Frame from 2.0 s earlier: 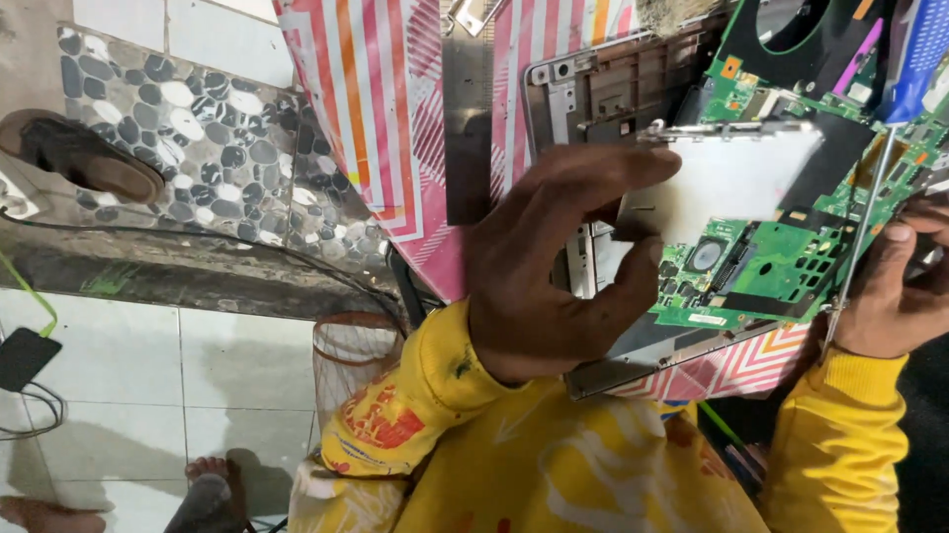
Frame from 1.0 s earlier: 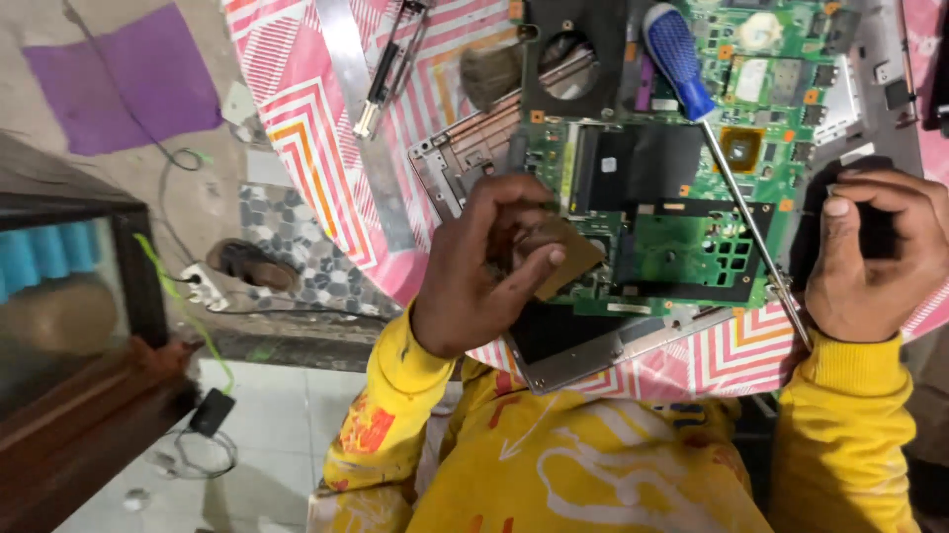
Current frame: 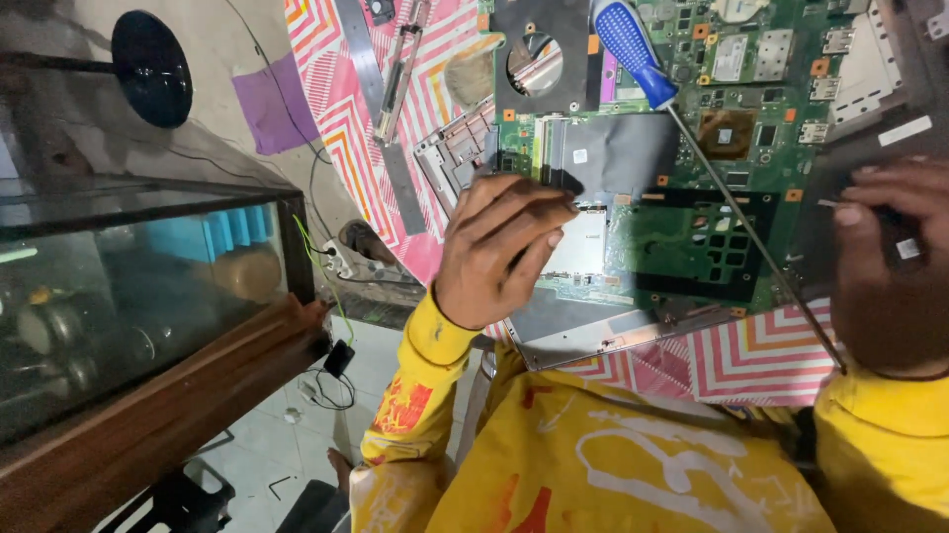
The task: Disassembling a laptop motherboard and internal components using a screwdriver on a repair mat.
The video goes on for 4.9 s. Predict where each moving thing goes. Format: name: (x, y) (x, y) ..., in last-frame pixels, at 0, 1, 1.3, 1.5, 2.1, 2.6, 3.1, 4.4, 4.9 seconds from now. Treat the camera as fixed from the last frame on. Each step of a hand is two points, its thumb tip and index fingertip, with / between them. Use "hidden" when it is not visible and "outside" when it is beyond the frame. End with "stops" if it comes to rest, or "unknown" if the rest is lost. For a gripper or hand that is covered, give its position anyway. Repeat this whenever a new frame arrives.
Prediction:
small metal shield plate: (575, 243) (570, 257) (560, 276) (540, 289) (515, 273) (485, 276) (489, 282) (588, 288) (570, 316)
blue-handled screwdriver: (694, 145) (694, 145) (694, 145) (694, 145) (694, 145) (710, 123) (787, 70) (803, 77) (803, 77)
left hand: (564, 238)/(571, 211) (597, 295)/(587, 223) (575, 323)/(577, 233) (558, 330)/(555, 238) (512, 313)/(526, 219) (474, 296)/(511, 226) (475, 303)/(511, 231) (567, 301)/(546, 304) (538, 306)/(535, 287)
right hand: (846, 213)/(855, 202) (829, 200)/(839, 190) (838, 204)/(849, 194) (832, 196)/(846, 189) (794, 288)/(808, 262) (805, 293)/(818, 249) (866, 276)/(871, 266) (583, 334)/(612, 257) (623, 338)/(631, 284)

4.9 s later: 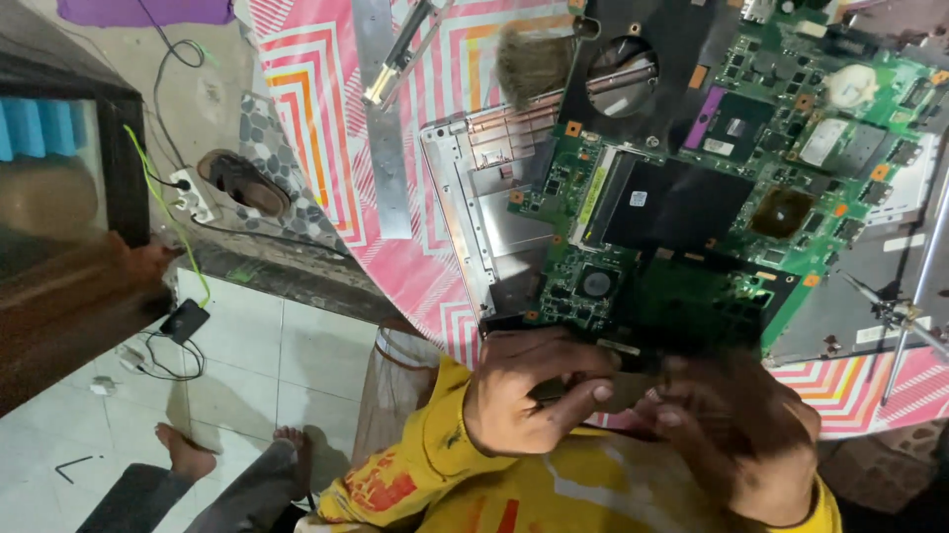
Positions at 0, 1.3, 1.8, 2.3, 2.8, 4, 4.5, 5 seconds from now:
small metal shield plate: (623, 391) (621, 321) (613, 300) (620, 292) (618, 308) (592, 309) (576, 290) (602, 295)
green laptop motherboard: (719, 192) (719, 192) (719, 192) (719, 192) (719, 192) (680, 200) (677, 187) (705, 194)
left hand: (601, 385)/(606, 367) (586, 333)/(599, 300) (582, 324)/(596, 294) (580, 320)/(604, 287) (573, 344)/(576, 302) (563, 304)/(535, 297) (542, 289)/(541, 267) (569, 293)/(543, 255)
right hand: (659, 407)/(682, 358) (638, 379)/(644, 339) (646, 362)/(655, 326) (684, 357)/(697, 331) (713, 381)/(724, 376) (774, 368)/(794, 350) (842, 306)/(862, 294) (843, 281)/(844, 277)

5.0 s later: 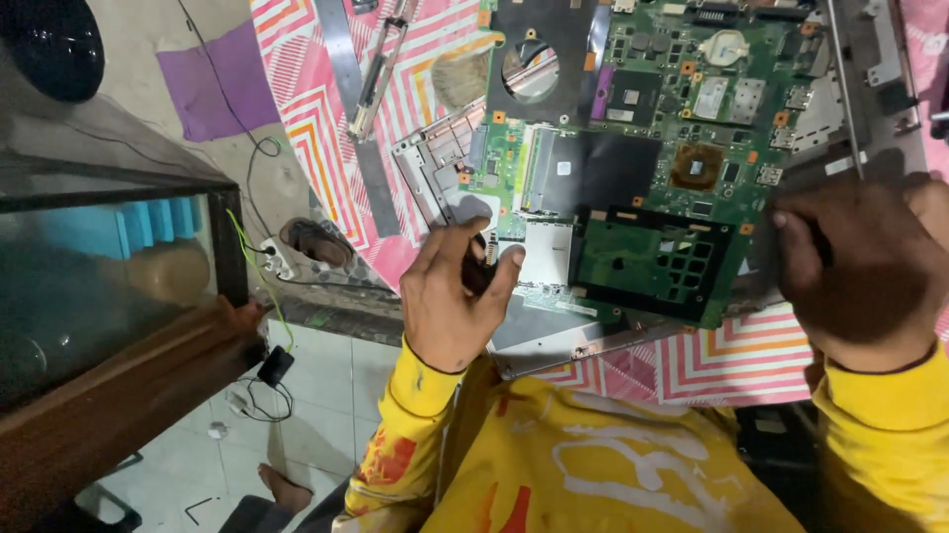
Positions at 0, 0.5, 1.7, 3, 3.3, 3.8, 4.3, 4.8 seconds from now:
left hand: (514, 255)/(488, 225) (573, 284)/(527, 227) (560, 285)/(538, 230) (542, 274)/(542, 232) (545, 274)/(541, 232) (546, 274)/(544, 233) (543, 274)/(513, 220) (531, 283)/(503, 238)
right hand: (789, 218)/(784, 211) (791, 227)/(783, 216) (798, 226)/(792, 222) (676, 278)/(675, 268) (671, 277)/(670, 268) (665, 275)/(665, 270) (674, 276)/(672, 265) (680, 271)/(682, 261)

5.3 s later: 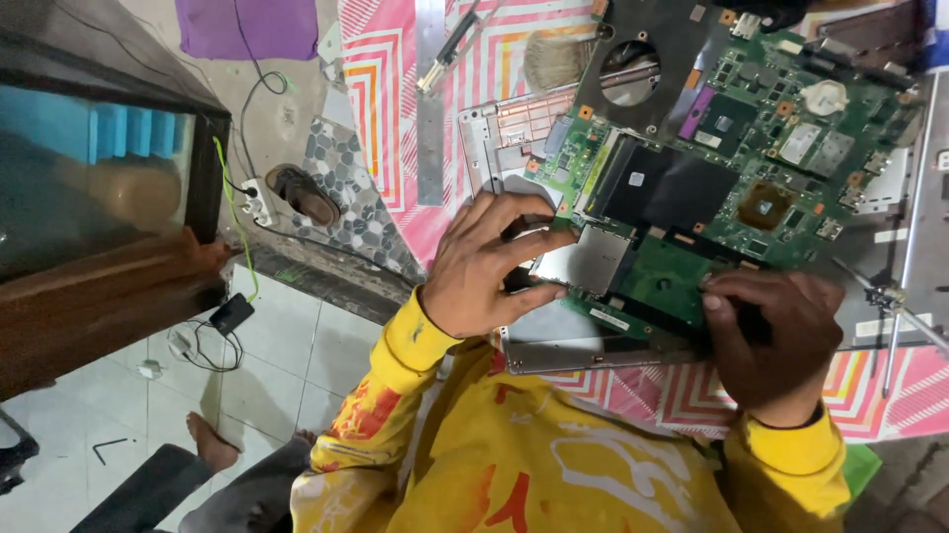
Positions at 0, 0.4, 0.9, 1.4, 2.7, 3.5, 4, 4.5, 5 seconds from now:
small metal shield plate: (589, 261) (593, 264) (606, 258) (606, 260) (604, 260) (613, 258) (605, 298) (640, 272) (653, 267)
left hand: (556, 291)/(572, 235) (564, 297)/(574, 238) (571, 291)/(589, 233) (592, 285)/(616, 220) (590, 293)/(619, 216) (604, 287)/(625, 222) (586, 299)/(589, 282) (629, 279)/(597, 270) (633, 272)/(601, 264)
right hand: (713, 298)/(718, 294) (713, 299)/(717, 294) (709, 298)/(710, 289) (707, 300)/(706, 291) (710, 299)/(711, 292) stops

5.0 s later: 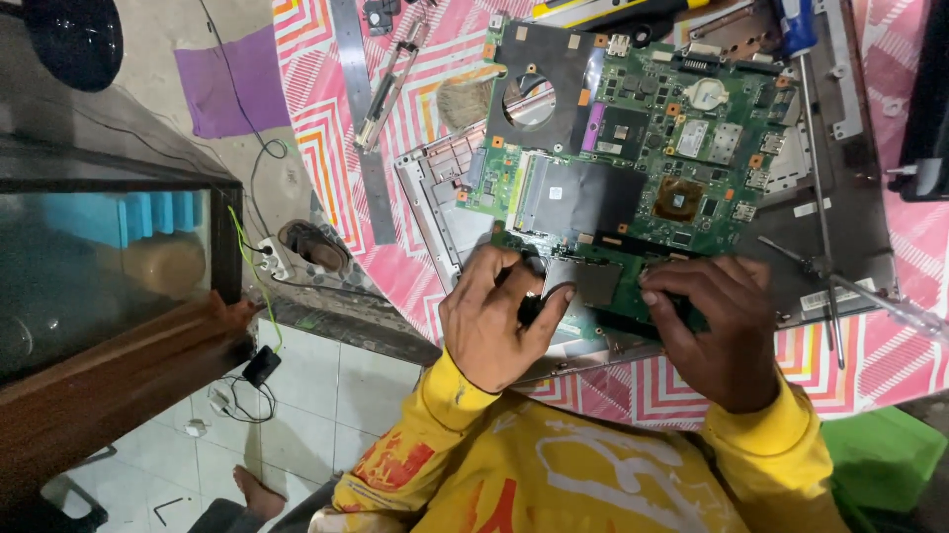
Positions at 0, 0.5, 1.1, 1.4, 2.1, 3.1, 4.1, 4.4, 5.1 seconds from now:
small metal shield plate: (583, 281) (585, 278) (586, 279) (591, 277) (587, 294) (587, 294) (555, 267) stops
green laptop motherboard: (623, 185) (623, 185) (623, 185) (623, 185) (623, 185) (623, 185) (610, 168) stops
left hand: (566, 289)/(536, 286) (569, 284)/(539, 277) (565, 282)/(539, 275) (552, 285)/(543, 268) (551, 296)/(559, 263) (520, 296)/(522, 264) (539, 277)/(520, 258) (535, 262)/(522, 252) (534, 262)/(521, 255)
right hand: (646, 298)/(649, 288) (645, 299)/(647, 289) (646, 300)/(648, 291) (647, 302)/(647, 291) (657, 304)/(655, 295) (656, 302)/(653, 291) (566, 307)/(578, 259) (568, 298)/(573, 254) (570, 305)/(579, 263)

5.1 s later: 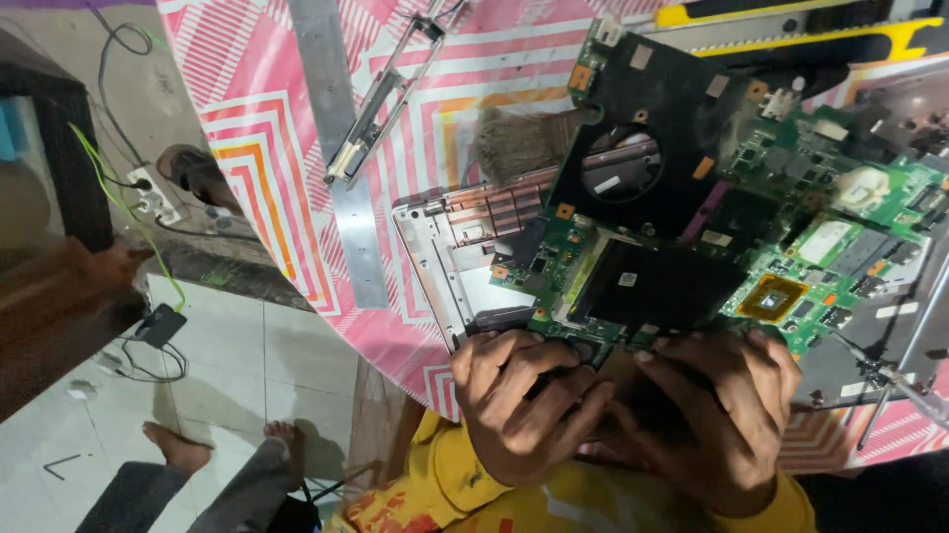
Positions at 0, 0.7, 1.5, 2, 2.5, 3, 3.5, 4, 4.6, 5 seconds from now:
small metal shield plate: (623, 378) (629, 376) (696, 396) (648, 387) (622, 377) (628, 371) (643, 375) (666, 387) (637, 378) (657, 387)
green laptop motherboard: (715, 259) (669, 263) (598, 252) (606, 251) (680, 267) (709, 263) (723, 269) (728, 279) (689, 267) (716, 271)
clear-handled screwdriver: (897, 382) (897, 382) (897, 382) (897, 382) (897, 382) (897, 382) (897, 382) (897, 382) (928, 403) (929, 379)
left hand: (608, 384)/(592, 374) (528, 419)/(505, 409) (520, 400)/(507, 382) (527, 401)/(513, 383) (570, 394)/(548, 367) (597, 388)/(580, 367) (626, 381)/(606, 378) (630, 384)/(606, 391) (614, 382)/(590, 391) (632, 386)/(609, 396)
right hand: (620, 398)/(644, 360) (616, 409)/(642, 365) (663, 413)/(727, 371) (625, 402)/(672, 363) (604, 402)/(638, 358) (615, 395)/(640, 352) (627, 387)/(656, 345) (817, 395)/(818, 372) outside outside

